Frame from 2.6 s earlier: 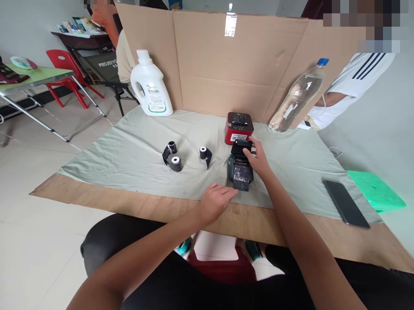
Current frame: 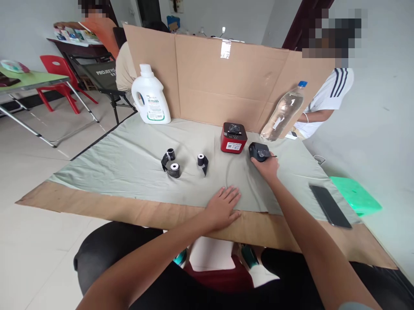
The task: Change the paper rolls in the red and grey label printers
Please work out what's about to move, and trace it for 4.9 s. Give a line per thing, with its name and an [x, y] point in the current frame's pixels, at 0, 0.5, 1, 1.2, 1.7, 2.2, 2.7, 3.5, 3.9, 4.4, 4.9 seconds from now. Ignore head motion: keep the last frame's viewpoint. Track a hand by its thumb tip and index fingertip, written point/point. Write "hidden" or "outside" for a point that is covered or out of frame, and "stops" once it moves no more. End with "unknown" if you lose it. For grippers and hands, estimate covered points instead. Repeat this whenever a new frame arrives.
red label printer with black lid: [234, 139] [234, 139] [235, 138] [237, 149] [240, 173] stops
left hand: [241, 214]/[241, 196] [240, 194]/[241, 186] [230, 150]/[226, 135] [225, 168]/[225, 148] [220, 200]/[224, 172] [218, 191]/[229, 172] [216, 188]/[227, 174] [215, 180]/[224, 174] [216, 178]/[225, 176] [217, 177]/[224, 175] [219, 177]/[224, 170]
right hand: [252, 159]/[262, 155] [255, 158]/[265, 155] [233, 147]/[243, 134] [236, 161]/[247, 143] [239, 188]/[255, 168] [237, 190]/[259, 169] [237, 191]/[255, 170] [238, 191]/[250, 171] [242, 191]/[251, 171] stops

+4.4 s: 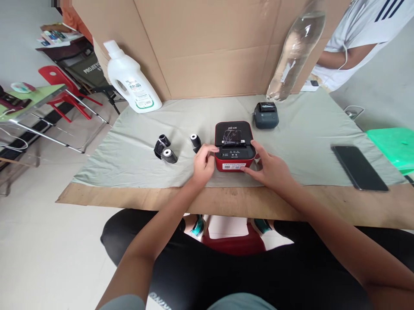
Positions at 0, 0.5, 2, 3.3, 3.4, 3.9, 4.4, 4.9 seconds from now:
left hand: [211, 155]/[218, 152] [212, 155]/[216, 146] [223, 155]/[225, 150] [224, 143]/[227, 143] [223, 137]/[226, 137] [217, 123]/[222, 128] [226, 135]/[225, 127] [229, 143]/[235, 147]
right hand: [243, 167]/[251, 140] [242, 167]/[251, 140] [252, 150]/[255, 127] [247, 163]/[244, 141] [247, 163]/[244, 141] [249, 161]/[247, 139] stops

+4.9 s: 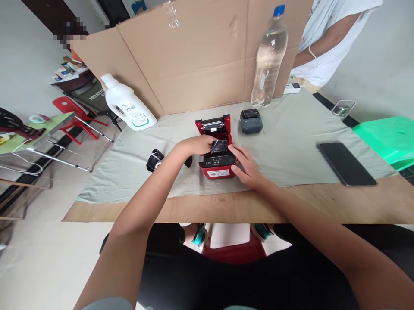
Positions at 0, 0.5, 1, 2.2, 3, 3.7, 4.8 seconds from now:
black paper roll with white core: [218, 147] [216, 146] [155, 170] hidden [148, 171] [142, 166] [165, 155]
left hand: [212, 152]/[218, 155] [210, 150]/[214, 148] [165, 161]/[167, 157] unknown

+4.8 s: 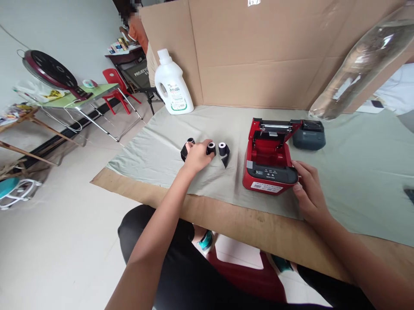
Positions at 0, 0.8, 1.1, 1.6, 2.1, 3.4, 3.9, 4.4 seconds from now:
thicker black paper roll with white core: hidden [195, 160] [195, 160] [208, 153] [268, 199] [303, 184] [305, 182] [295, 185]
left hand: [211, 152]/[212, 143] [198, 161]/[199, 154] [201, 163]/[198, 157] [205, 158]/[215, 151] [263, 197]/[280, 208] [253, 181]/[281, 183] [257, 183]/[291, 194] [242, 171]/[265, 177]
right hand: [293, 183]/[293, 161] [294, 182]/[293, 161] [293, 182]/[293, 161] [296, 183]/[297, 161] [282, 199]/[269, 188] [295, 189]/[301, 176] [297, 187]/[303, 176] [292, 190]/[297, 179]

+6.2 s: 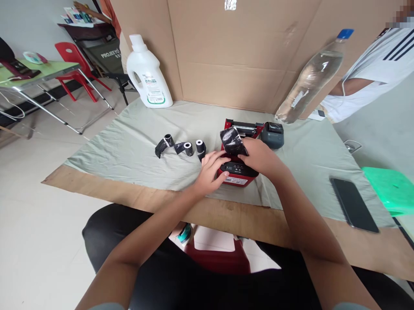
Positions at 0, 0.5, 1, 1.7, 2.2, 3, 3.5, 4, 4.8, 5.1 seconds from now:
left hand: [229, 171]/[230, 161] [228, 173]/[230, 161] [227, 174]/[229, 161] [231, 185]/[235, 180] [220, 180]/[230, 173] [207, 164]/[209, 158] [224, 156]/[226, 145] [224, 154]/[222, 142] [222, 152]/[220, 147] [223, 147]/[221, 143]
right hand: [240, 154]/[232, 150] [237, 154]/[234, 150] [239, 156]/[239, 156] [258, 129]/[251, 124] [250, 159]/[242, 148] [250, 161]/[248, 140] [249, 160]/[248, 138] [249, 160]/[249, 139] [254, 154]/[252, 138] [250, 157]/[250, 138]

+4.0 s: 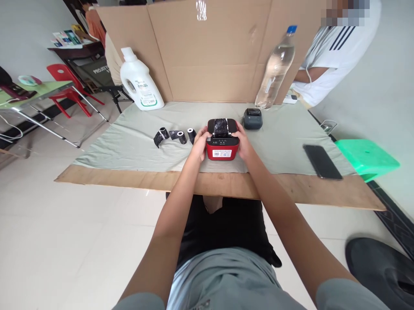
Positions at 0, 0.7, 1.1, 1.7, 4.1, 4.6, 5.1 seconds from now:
red label printer with black lid: [223, 140] [222, 139] [222, 140] [221, 139] [224, 137] [222, 134] [222, 107]
left hand: [211, 134]/[209, 125] [208, 131]/[207, 129] [210, 129]/[208, 126] [192, 132]/[192, 132] unknown
right hand: [231, 135]/[230, 119] [234, 129]/[232, 119] [232, 133]/[231, 119] [239, 127]/[236, 125] [242, 126]/[236, 128] [225, 135]/[230, 125] [219, 114]/[226, 101]

